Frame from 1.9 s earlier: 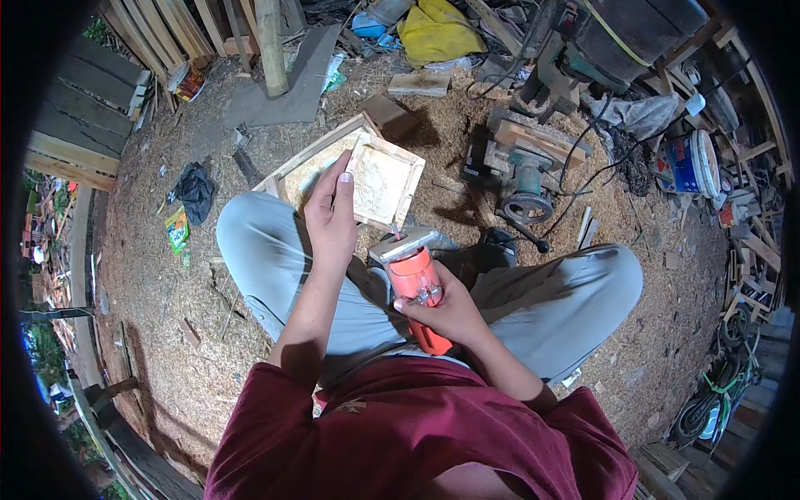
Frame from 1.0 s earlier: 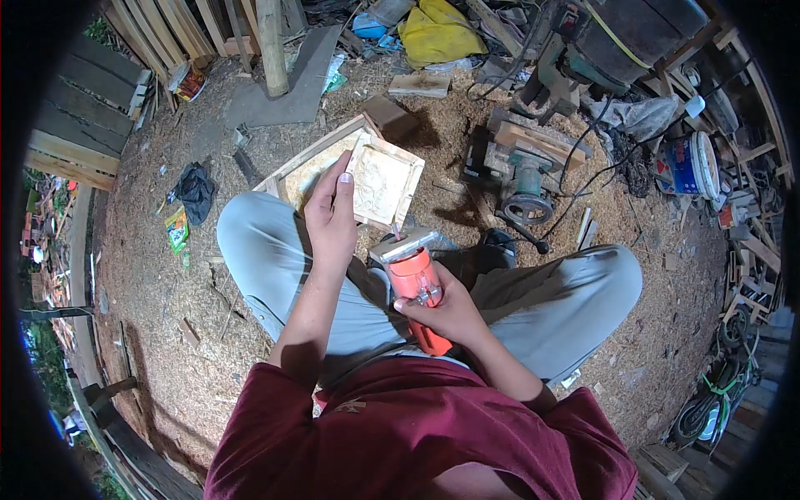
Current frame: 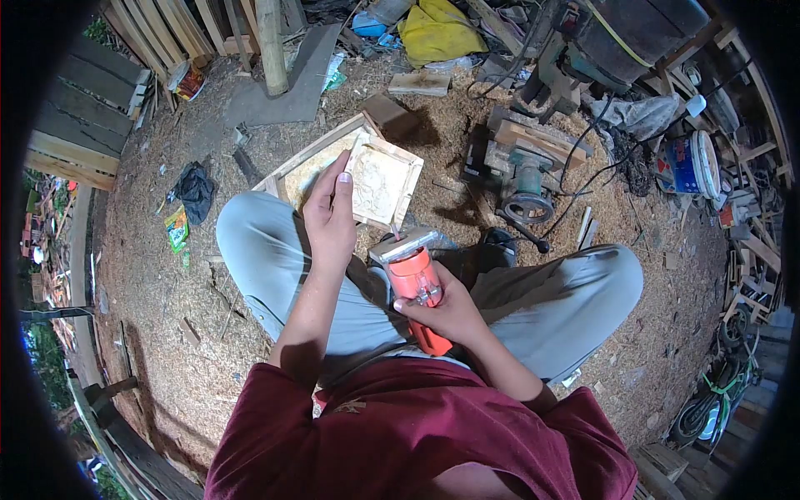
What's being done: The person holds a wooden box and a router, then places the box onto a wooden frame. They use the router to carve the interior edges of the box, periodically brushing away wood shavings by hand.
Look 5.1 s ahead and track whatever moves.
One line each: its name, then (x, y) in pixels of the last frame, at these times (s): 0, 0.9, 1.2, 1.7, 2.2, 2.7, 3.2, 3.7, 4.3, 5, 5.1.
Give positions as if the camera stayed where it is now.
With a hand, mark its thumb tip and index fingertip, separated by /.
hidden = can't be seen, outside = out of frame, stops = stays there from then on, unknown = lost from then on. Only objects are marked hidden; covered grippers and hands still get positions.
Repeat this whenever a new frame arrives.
small square wooden box: (381, 181) (381, 181) (382, 181) (377, 178) (379, 177) (381, 179) (379, 177) (378, 179) (360, 204) (360, 174) (364, 177)
left hand: (344, 175)/(345, 156) (344, 175)/(346, 156) (345, 175)/(346, 155) (340, 173)/(342, 154) (343, 174)/(342, 154) (345, 176)/(343, 153) (342, 175)/(343, 154) (342, 173)/(341, 155) (324, 184)/(330, 173) (341, 189)/(322, 170) (343, 189)/(325, 172)

